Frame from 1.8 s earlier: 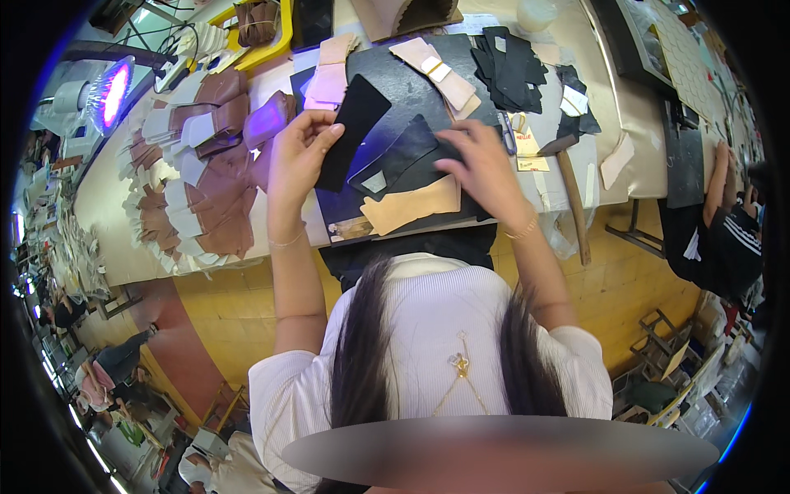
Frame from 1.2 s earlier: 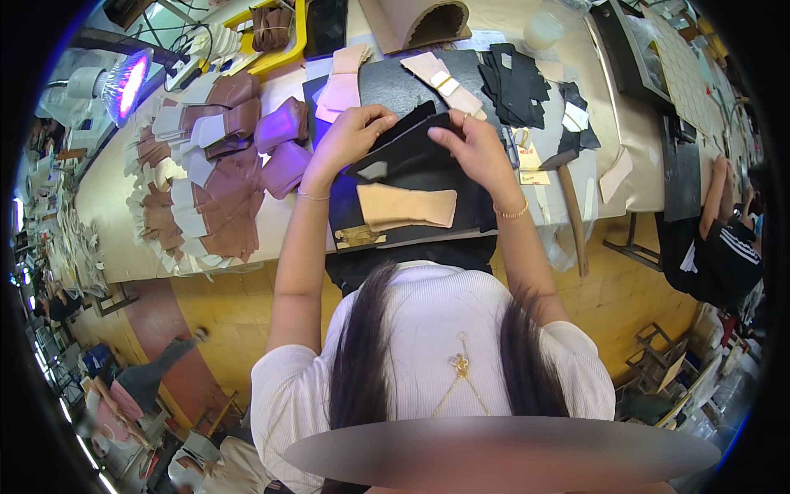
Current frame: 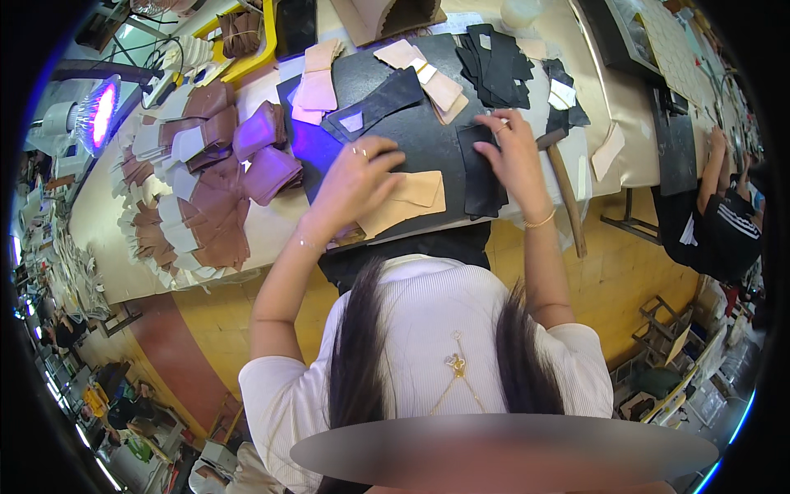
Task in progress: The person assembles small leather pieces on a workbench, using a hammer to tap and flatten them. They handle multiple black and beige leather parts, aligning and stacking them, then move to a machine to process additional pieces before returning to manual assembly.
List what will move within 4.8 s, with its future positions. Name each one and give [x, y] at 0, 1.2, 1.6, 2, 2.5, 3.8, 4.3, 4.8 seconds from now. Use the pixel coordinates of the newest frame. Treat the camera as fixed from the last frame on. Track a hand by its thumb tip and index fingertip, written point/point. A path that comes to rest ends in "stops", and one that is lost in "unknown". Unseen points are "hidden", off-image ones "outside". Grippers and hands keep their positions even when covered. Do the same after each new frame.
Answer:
plain black leather piece: [481, 170] [387, 190] [383, 183] [383, 182] [384, 181] [370, 156] stops
plain black leather piece: hidden [478, 144] [478, 144] [478, 144] [478, 144] [480, 171] [487, 174] [410, 215]
beige leather piece: [407, 191] [391, 173] hidden hidden hidden hidden hidden hidden
beige leather piece: [405, 212] [393, 214] [393, 214] [393, 214] [393, 214] [420, 182] [409, 183] [403, 195]
left hand: [397, 177]/[397, 155] [350, 187]/[347, 195] [349, 180]/[345, 191] [349, 181]/[345, 192] [350, 181]/[344, 192] [411, 223]/[408, 191] [416, 225]/[413, 198] [363, 222]/[370, 215]
right hand: [476, 145]/[479, 124] [439, 183]/[446, 195] [434, 179]/[443, 190] [435, 178]/[443, 190] [434, 177]/[444, 185] [478, 164]/[498, 144] [496, 160]/[496, 144] [452, 197]/[456, 191]

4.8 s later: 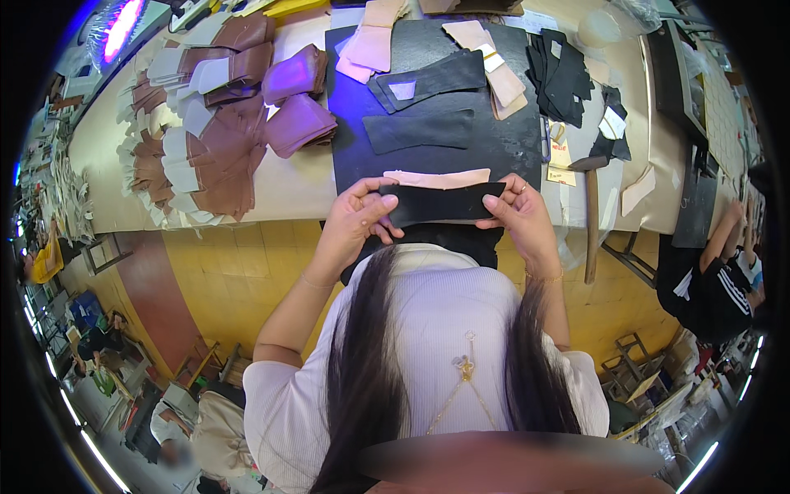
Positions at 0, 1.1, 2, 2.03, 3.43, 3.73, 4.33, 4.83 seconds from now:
plain black leather piece: [441, 203] [436, 190] [428, 195] [418, 194] [477, 180] [463, 173] [464, 191] [462, 192]
beige leather piece: [437, 179] hidden hidden hidden hidden hidden [466, 172] [472, 175]
left hand: [389, 198]/[396, 192] [398, 184]/[385, 200] [391, 198]/[373, 203] [393, 201]/[376, 201] [466, 191]/[464, 184] [463, 182]/[455, 183] [463, 182]/[461, 183] [465, 184]/[461, 180]
right hand: [486, 194]/[491, 189] [480, 182]/[487, 195] [454, 202]/[468, 174] [435, 213]/[443, 175] [511, 173]/[520, 161] [483, 182]/[483, 171] [477, 182]/[479, 178] [480, 183]/[485, 180]

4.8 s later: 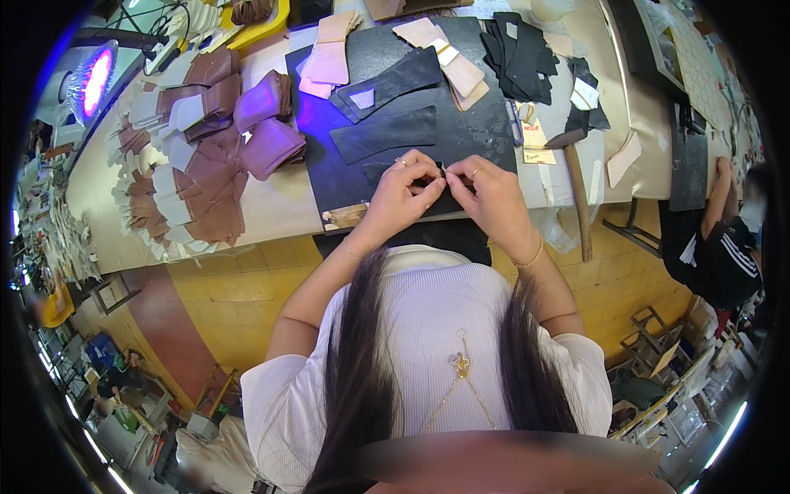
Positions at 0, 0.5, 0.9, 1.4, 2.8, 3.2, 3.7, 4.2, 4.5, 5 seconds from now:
wooden-handled hammer: [578, 185] [578, 185] [578, 185] [578, 185] [509, 192] [488, 194] [452, 191] [422, 193] [432, 217] [465, 225]
plain black leather piece: [442, 189] [428, 178] [435, 181] [432, 179] [416, 176] stops
small white label: hidden hidden [444, 160] [540, 175] hidden hidden hidden hidden hidden hidden
left hand: [440, 181]/[437, 177] [416, 183]/[409, 186] [427, 186]/[419, 189] [430, 187]/[426, 186] [446, 214]/[446, 185] [391, 208]/[393, 191] [386, 212]/[388, 195] [362, 207]/[357, 198] [349, 195]/[345, 187] [383, 191]/[377, 171]
right hand: [453, 176]/[458, 173] [467, 162]/[470, 155] [447, 172]/[450, 166] [527, 165]/[530, 160] [485, 176]/[481, 142] [467, 182]/[458, 147] [432, 184]/[411, 149] [392, 192]/[369, 161] [407, 211]/[378, 187] [442, 212]/[420, 183]

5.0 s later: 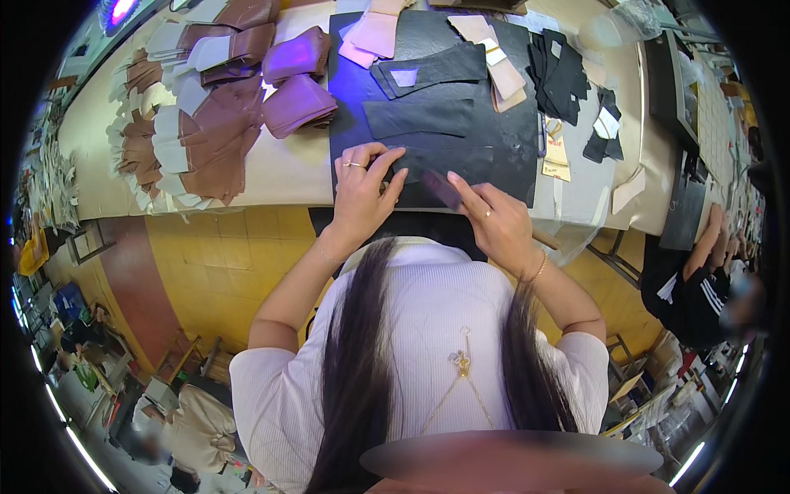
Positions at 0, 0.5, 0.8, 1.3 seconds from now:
wooden-handled hammer: [484, 222] [518, 226] [528, 221] [529, 200]
left hand: [401, 174]/[400, 152] [422, 186]/[431, 168] [442, 209]/[456, 190] [445, 211]/[459, 190]
right hand: [458, 205]/[445, 172] [494, 214]/[494, 181] [505, 206]/[510, 174] [510, 183]/[513, 151]

